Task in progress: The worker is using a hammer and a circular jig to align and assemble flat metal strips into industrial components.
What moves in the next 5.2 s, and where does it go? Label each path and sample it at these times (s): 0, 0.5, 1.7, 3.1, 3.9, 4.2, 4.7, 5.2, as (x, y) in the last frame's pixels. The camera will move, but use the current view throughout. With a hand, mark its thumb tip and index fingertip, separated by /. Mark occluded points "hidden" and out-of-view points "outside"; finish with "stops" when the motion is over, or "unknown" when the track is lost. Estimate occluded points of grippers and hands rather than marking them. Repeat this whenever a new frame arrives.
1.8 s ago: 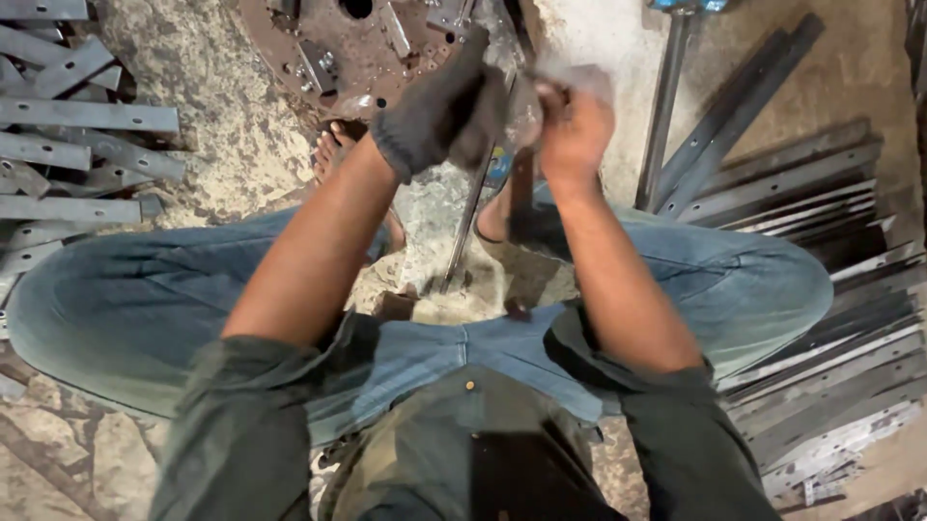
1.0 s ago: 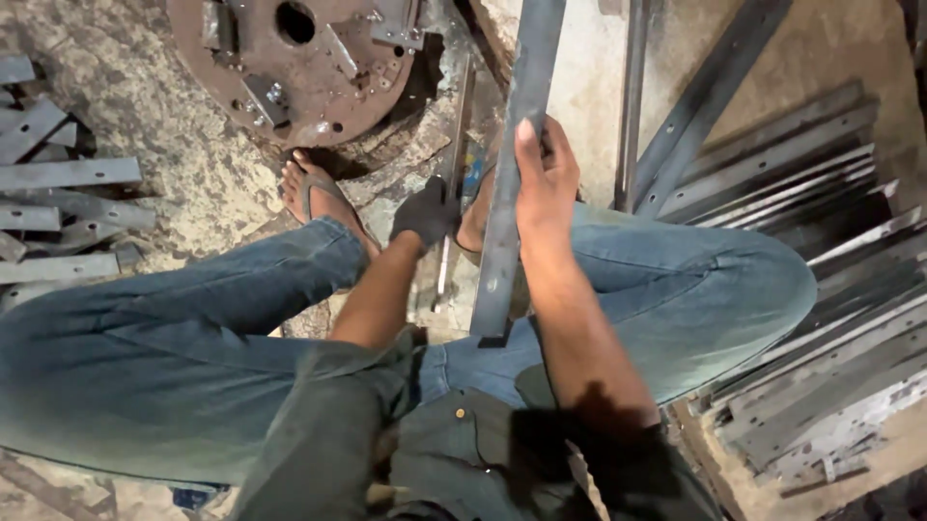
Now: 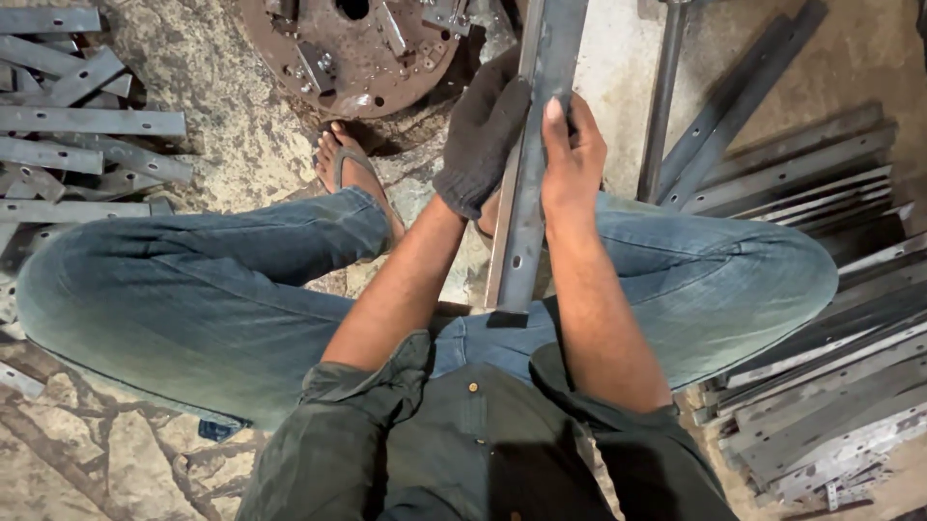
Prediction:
flat steel strip with holes: (542, 152) (550, 153) (564, 155) (539, 150) (541, 168) (543, 174) (542, 173) (569, 168)
long square steel rod: (514, 152) (525, 152) (520, 147) (513, 149) (516, 168) (519, 173) (517, 172) (494, 156)
left hand: (519, 88)/(523, 49) (536, 98)/(538, 56) (521, 77)/(532, 49) (514, 81)/(521, 50) (520, 86)/(522, 52) (523, 89)/(527, 59) (525, 90)/(528, 58) (493, 64)/(508, 39)
right hand: (552, 107)/(544, 100) (569, 99)/(562, 84) (598, 97)/(564, 80) (543, 110)/(572, 63) (548, 109)/(573, 62) (552, 107)/(579, 62) (552, 109)/(579, 64) (585, 107)/(560, 72)

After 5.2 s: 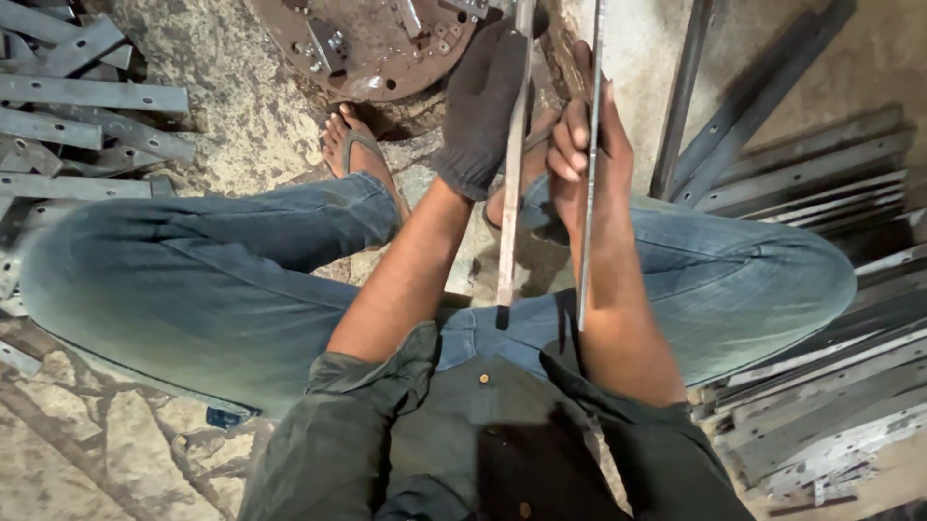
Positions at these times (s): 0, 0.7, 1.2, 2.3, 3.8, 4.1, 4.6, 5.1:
flat steel strip with holes: (591, 159) (551, 144) (556, 163) (559, 135) (788, 211) (797, 206) (768, 217) (761, 214)
long square steel rod: (514, 145) (540, 144) (546, 163) (511, 133) (507, 38) (523, 20) (518, 22) (521, 3)
left hand: (517, 46)/(534, 19) (553, 72)/(555, 37) (562, 82)/(560, 40) (495, 32)/(502, 9) (492, 21)/outside (508, 15)/(525, 4) (509, 31)/(524, 22) (516, 16)/outside
right hand: (612, 95)/(585, 56) (556, 109)/(565, 68) (583, 110)/(563, 77) (562, 108)/(552, 94) (739, 155)/(767, 171) (742, 179)/(778, 207) (707, 190)/(730, 210) (706, 199)/(722, 216)

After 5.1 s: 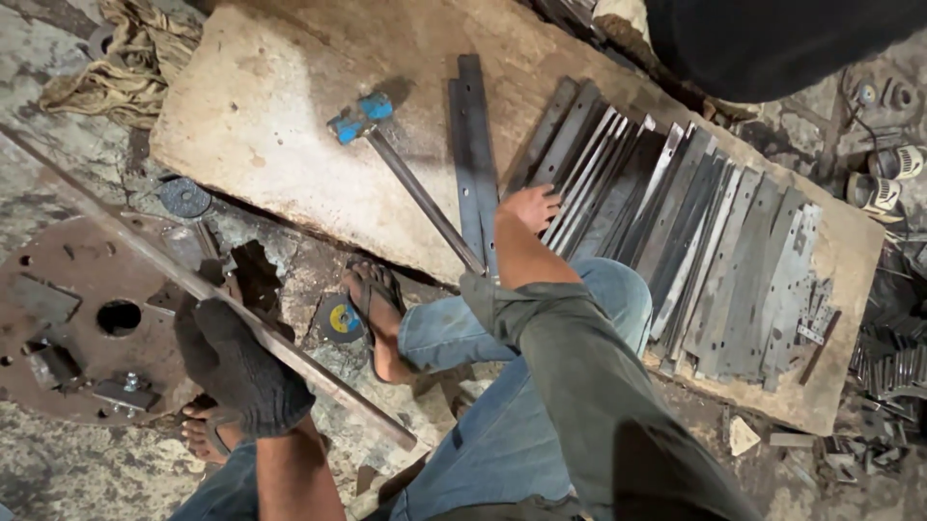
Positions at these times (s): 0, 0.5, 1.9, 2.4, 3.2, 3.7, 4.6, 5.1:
long square steel rod: (203, 287) (194, 296) (203, 278) (212, 270) (201, 303) (270, 337) (290, 371) (302, 376)
flat steel strip with holes: (481, 159) (481, 159) (481, 159) (456, 156) (401, 245) (224, 432) outside outside
left hand: (202, 306)/(210, 273) (194, 315)/(211, 286) (208, 300)/(220, 265) (219, 298)/(229, 268) (201, 322)/(211, 285) (235, 326)/(225, 309) (227, 343)/(208, 309) (231, 338)/(220, 302)
right hand: (530, 189)/(552, 189) (532, 193)/(558, 189) (501, 179)/(538, 163) (457, 186)/(496, 154) (380, 189)/(376, 177) (311, 376)/(303, 334) (316, 353)/(305, 330) (303, 363)/(290, 344)

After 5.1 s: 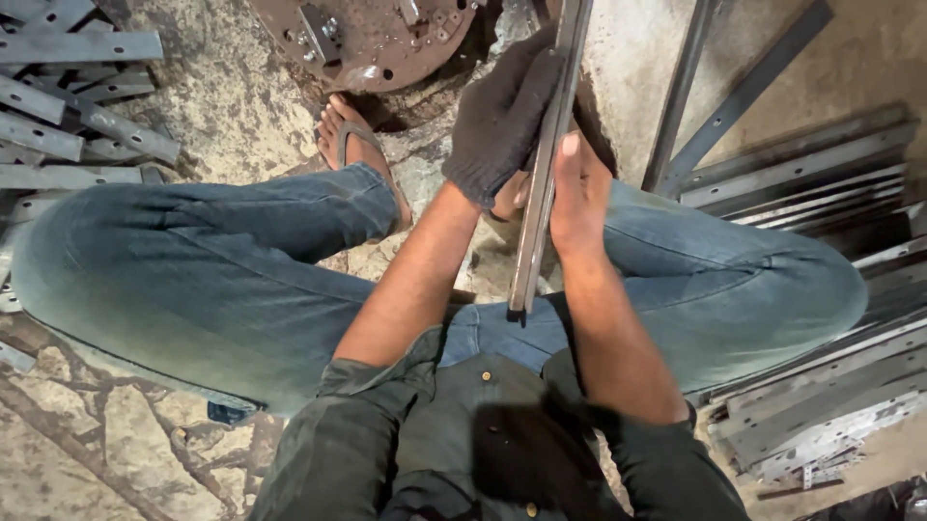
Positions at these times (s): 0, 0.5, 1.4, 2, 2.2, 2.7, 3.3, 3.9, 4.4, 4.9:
long square steel rod: (545, 152) (548, 153) (537, 183) (544, 183) (544, 175) (540, 170) (544, 168) (546, 120) (504, 138) (520, 114)
flat steel strip with holes: (555, 152) (559, 147) (549, 168) (552, 179) (551, 174) (553, 174) (555, 175) (573, 127) (572, 88) (555, 83)
blue-headed hammer with steel handle: (685, 65) (685, 65) (685, 65) (685, 65) (685, 65) (685, 65) (685, 65) (685, 65) (685, 65) (674, 99)
left hand: (550, 63)/(554, 27) (550, 55)/(550, 13) (544, 62)/(547, 38) (547, 77)/(545, 52) (543, 72)/(549, 50) (550, 74)/(550, 44) (551, 75)/(557, 51) (554, 85)/(544, 58) (502, 133)/(504, 140) (526, 114)/(527, 138)
right hand: (575, 140)/(543, 120) (584, 139)/(555, 101) (586, 141)/(538, 131) (581, 147)/(549, 165) (582, 145)/(549, 171) (569, 143)/(550, 127) (571, 141)/(550, 115) (557, 139)/(564, 112) (556, 81)/(587, 70) (650, 118)/(683, 119)

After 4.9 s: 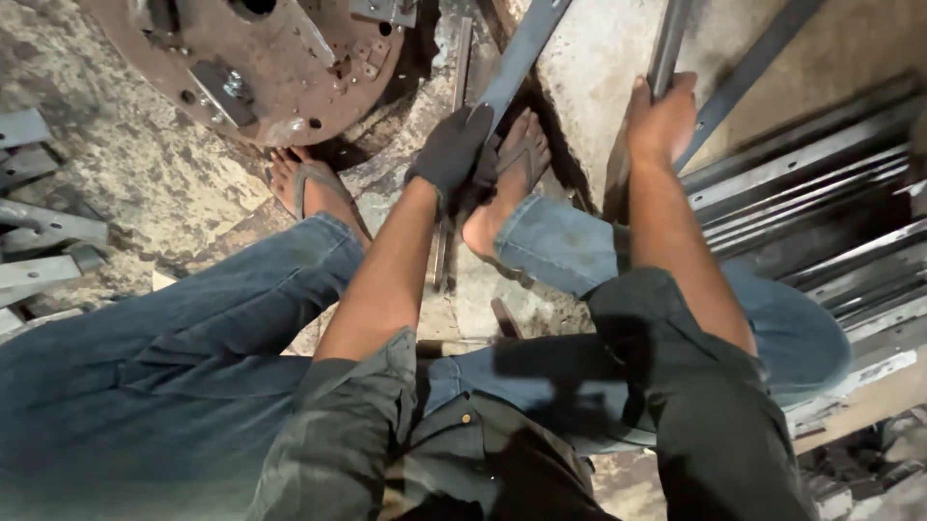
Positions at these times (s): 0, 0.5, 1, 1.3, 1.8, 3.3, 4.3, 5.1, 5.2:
flat steel strip with holes: (519, 55) (564, 20) (552, 25) (558, 34) (545, 39) (620, 31) (574, 10) (573, 11) (562, 15)
blue-headed hammer with steel handle: (665, 61) (819, 38) (764, 39) (673, 43) (658, 31) (651, 115) (713, 112) (727, 54) (655, 53)
left hand: (487, 107)/(493, 131) (544, 45)/(534, 77) (529, 57)/(515, 90) (515, 92)/(509, 127) (495, 126)/(492, 155) (588, 53)/(602, 104) (539, 67)/(518, 95) (530, 85)/(510, 106) (523, 88)/(505, 114)
right hand: (638, 81)/(676, 77) (765, 78)/(719, 114) (710, 78)/(679, 126) (654, 71)/(655, 108) (654, 32)/(644, 82) (633, 87)/(604, 112) (649, 125)/(644, 138) (677, 74)/(694, 79) (650, 85)/(667, 91)

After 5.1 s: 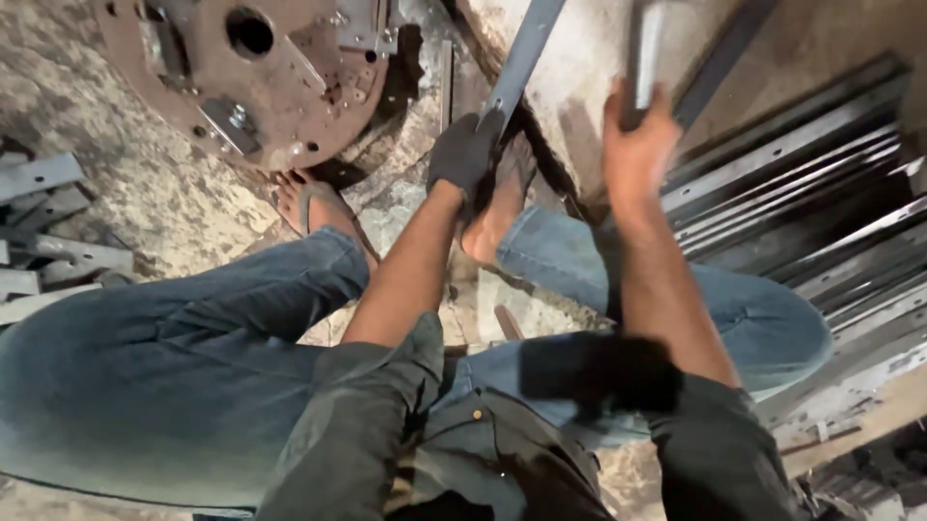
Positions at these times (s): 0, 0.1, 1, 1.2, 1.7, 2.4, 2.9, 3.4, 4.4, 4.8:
flat steel strip with holes: (527, 46) (518, 51) (507, 72) (507, 73) (507, 68) (558, 37) (650, 46) (652, 54) (549, 47) (534, 58)
blue-headed hammer with steel handle: (643, 58) (588, 65) (646, 40) (621, 31) (614, 31) (623, 120) (635, 89) (634, 91) (639, 113) (691, 77)
left hand: (497, 110)/(484, 132) (491, 114)/(481, 140) (469, 164)/(458, 187) (464, 188)/(449, 207) (462, 185)/(441, 211) (554, 133)/(578, 136) (617, 52)/(649, 99) (635, 56)/(670, 88) (503, 100)/(494, 112) (495, 99)/(483, 111)
right hand: (617, 85)/(636, 89) (599, 99)/(617, 103) (624, 58)/(643, 68) (595, 63)/(613, 71) (583, 62)/(604, 81) (605, 109)/(599, 134) (605, 117)/(586, 123) (610, 93)/(610, 91) (618, 122)/(608, 151) (645, 97)/(676, 92)

